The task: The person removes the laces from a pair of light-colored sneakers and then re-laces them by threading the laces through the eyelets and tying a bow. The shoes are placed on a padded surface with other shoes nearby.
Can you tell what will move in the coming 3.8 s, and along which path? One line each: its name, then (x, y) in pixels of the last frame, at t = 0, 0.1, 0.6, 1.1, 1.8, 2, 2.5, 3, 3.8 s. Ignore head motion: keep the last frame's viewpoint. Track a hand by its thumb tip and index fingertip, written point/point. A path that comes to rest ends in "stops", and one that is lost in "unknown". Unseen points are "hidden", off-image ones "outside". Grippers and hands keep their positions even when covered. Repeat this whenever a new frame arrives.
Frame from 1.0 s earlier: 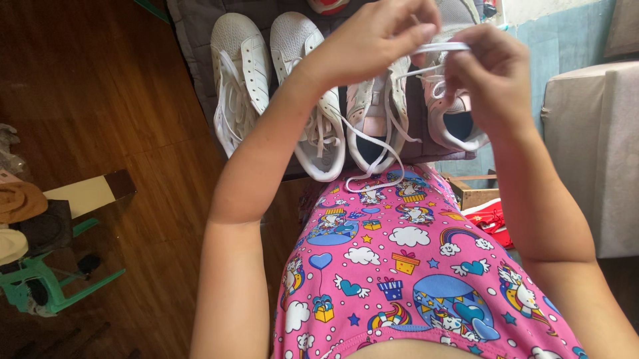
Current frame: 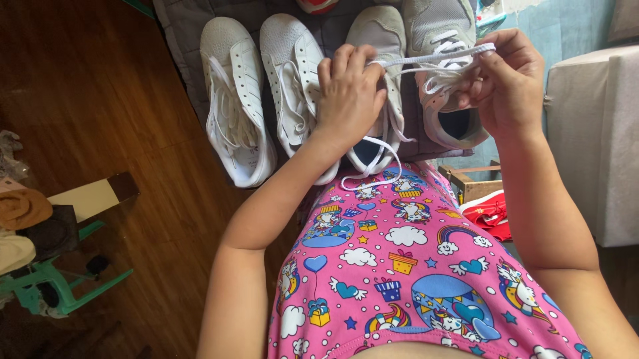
white shoelace: (404, 68) (403, 67) (393, 75) (379, 79) (384, 81) (381, 88) (379, 93) (387, 116) (394, 117)
left hand: (384, 92)/(378, 77) (384, 90)/(378, 82) (367, 172)/(369, 161) (358, 133)/(347, 131) (369, 106)/(368, 100) (362, 151)/(361, 148) (366, 170)/(368, 160) (381, 117)/(366, 100) (379, 117)/(375, 79)
right hand: (487, 49)/(488, 50) (485, 48)/(486, 50) (436, 70)/(440, 68) (412, 82)/(419, 82) (405, 84)/(415, 82) (401, 87)/(407, 88) (382, 101)/(396, 82) (398, 130)/(393, 124) (397, 132)/(397, 124)

